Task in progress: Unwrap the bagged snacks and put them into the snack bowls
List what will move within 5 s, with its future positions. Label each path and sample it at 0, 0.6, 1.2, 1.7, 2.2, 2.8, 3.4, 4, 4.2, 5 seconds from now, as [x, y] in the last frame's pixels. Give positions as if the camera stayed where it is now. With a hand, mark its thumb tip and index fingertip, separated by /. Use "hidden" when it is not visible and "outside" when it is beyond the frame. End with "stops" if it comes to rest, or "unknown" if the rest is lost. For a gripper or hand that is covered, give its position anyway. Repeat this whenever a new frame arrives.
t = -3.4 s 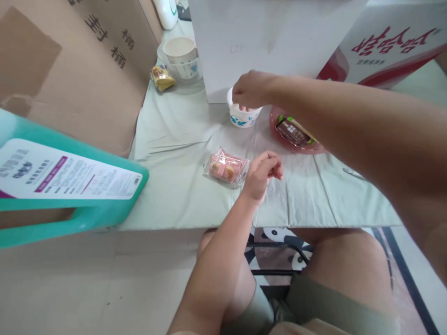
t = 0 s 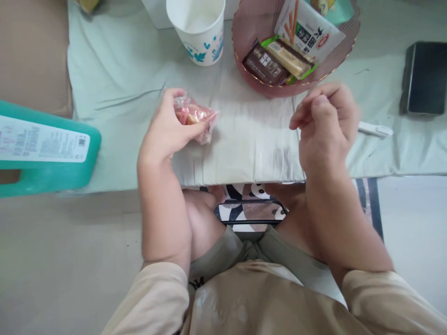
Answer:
pink snack packets: [194, 115] [261, 132] [264, 135] [264, 136] [264, 139] [265, 135] [266, 139] [240, 121] [246, 125] [270, 144]
clear plastic wrap: [196, 117] [261, 126] [265, 133] [264, 133] [265, 134] [266, 131] [269, 133] [243, 119] [248, 123] [269, 142]
white utility knife: [374, 129] [374, 129] [373, 125] [352, 110] [313, 133] [306, 141] [292, 137] [287, 148] [312, 129] [349, 109]
left hand: [208, 125]/[189, 96] [252, 103]/[269, 130] [275, 128]/[266, 118] [269, 123]/[263, 120] [274, 133]/[266, 122] [282, 127]/[270, 121] [277, 129]/[272, 122] [237, 102]/[233, 109] unknown
right hand: [313, 94]/[306, 108] [265, 140]/[277, 119] [328, 118]/[329, 109] [337, 111]/[331, 105] [314, 119]/[288, 135] [292, 129]/[279, 146] [276, 137]/[283, 162] [278, 149]/[293, 171] [298, 137]/[303, 150] [276, 150]/[276, 130]

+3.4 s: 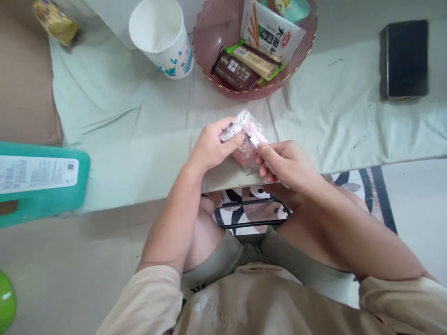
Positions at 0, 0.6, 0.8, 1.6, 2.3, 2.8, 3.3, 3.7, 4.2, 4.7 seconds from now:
pink snack packets: [245, 144] [219, 128] [224, 132] [250, 148] [242, 137] stops
clear plastic wrap: [245, 139] [220, 126] [225, 130] [247, 148] [263, 148] [244, 138] [246, 132] [233, 129] [238, 132] [234, 140]
white utility knife: [257, 144] [259, 154] [284, 131] [318, 120] stops
left hand: [248, 136]/[246, 128] [209, 113]/[208, 119] unknown
right hand: [248, 143]/[259, 167] [256, 154]/[273, 174] [275, 139]/[283, 151] [252, 156]/[250, 136] [300, 129]/[296, 113] [295, 129]/[301, 96] [299, 94]/[294, 85] [279, 121]/[273, 114] [273, 130]/[267, 129] [266, 182]/[257, 178]

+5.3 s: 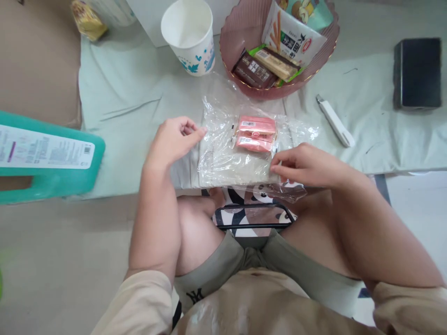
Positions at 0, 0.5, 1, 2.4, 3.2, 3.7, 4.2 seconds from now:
pink snack packets: [256, 134] [251, 134] [252, 133] [315, 29] [261, 60] stops
clear plastic wrap: [246, 145] [236, 141] [239, 146] [248, 139] [246, 133] [251, 145] [285, 144]
left hand: [207, 133]/[200, 139] [208, 120]/[211, 122] [211, 121]/[207, 113] [204, 133]/[208, 117] [201, 129]/[203, 115] [199, 123]/[195, 104] [232, 184]/[250, 145]
right hand: [271, 170]/[275, 179] [250, 155]/[247, 129] [247, 149]/[250, 117] [313, 56]/[329, 2] [253, 180]/[225, 167] [268, 188]/[264, 194] [317, 129]/[323, 129]

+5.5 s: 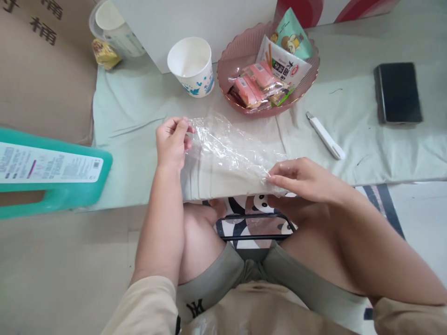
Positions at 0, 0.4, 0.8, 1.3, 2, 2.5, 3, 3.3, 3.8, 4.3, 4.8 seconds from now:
clear plastic wrap: [230, 154] [229, 150] [237, 155] [237, 155] [237, 157] [241, 157] [253, 183] [244, 178] [249, 143] [251, 132] [253, 128]
left hand: [187, 111]/[185, 128] [185, 109]/[185, 125] [192, 114]/[189, 128] [195, 119]/[194, 129] [197, 122]/[195, 126] [211, 139]/[210, 124] [229, 156]/[225, 142] [231, 149]/[228, 118] [239, 136]/[240, 135] [238, 147]/[237, 136] [231, 139]/[234, 131]

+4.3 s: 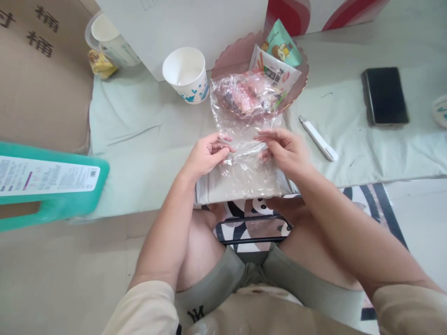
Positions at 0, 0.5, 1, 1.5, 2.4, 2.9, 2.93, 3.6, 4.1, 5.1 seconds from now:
clear plastic wrap: [246, 138] [247, 134] [248, 146] [237, 146] [246, 144] [247, 151] [244, 152] [242, 167] [247, 156] [241, 156]
left hand: [234, 153]/[233, 141] [227, 145]/[229, 137] [216, 144]/[226, 145] [223, 142]/[215, 127] [230, 150]/[230, 143] [215, 138]/[218, 145] [217, 141]/[219, 145] [233, 155]/[229, 135] [243, 158]/[241, 161] [234, 157]/[235, 149]
right hand: [259, 140]/[255, 135] [264, 142]/[256, 133] [267, 138]/[261, 141] [255, 150]/[266, 132] [255, 149]/[258, 145] [274, 140]/[261, 151] [272, 140]/[261, 152] [245, 170]/[246, 165] [252, 159]/[250, 158] [244, 154]/[246, 138]

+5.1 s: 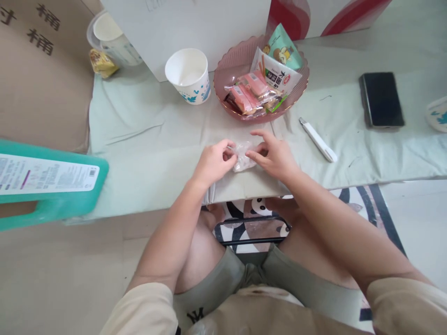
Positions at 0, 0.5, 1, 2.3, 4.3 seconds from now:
clear plastic wrap: [242, 156] [243, 156] [252, 142] hidden hidden
left hand: [236, 157]/[237, 150] [241, 159]/[238, 134] [249, 149]/[242, 143] [193, 57]/[201, 46] [109, 142]/[124, 158]
right hand: [245, 154]/[247, 138] [247, 157]/[246, 145] [252, 146]/[258, 130] [236, 138]/[236, 145] unknown

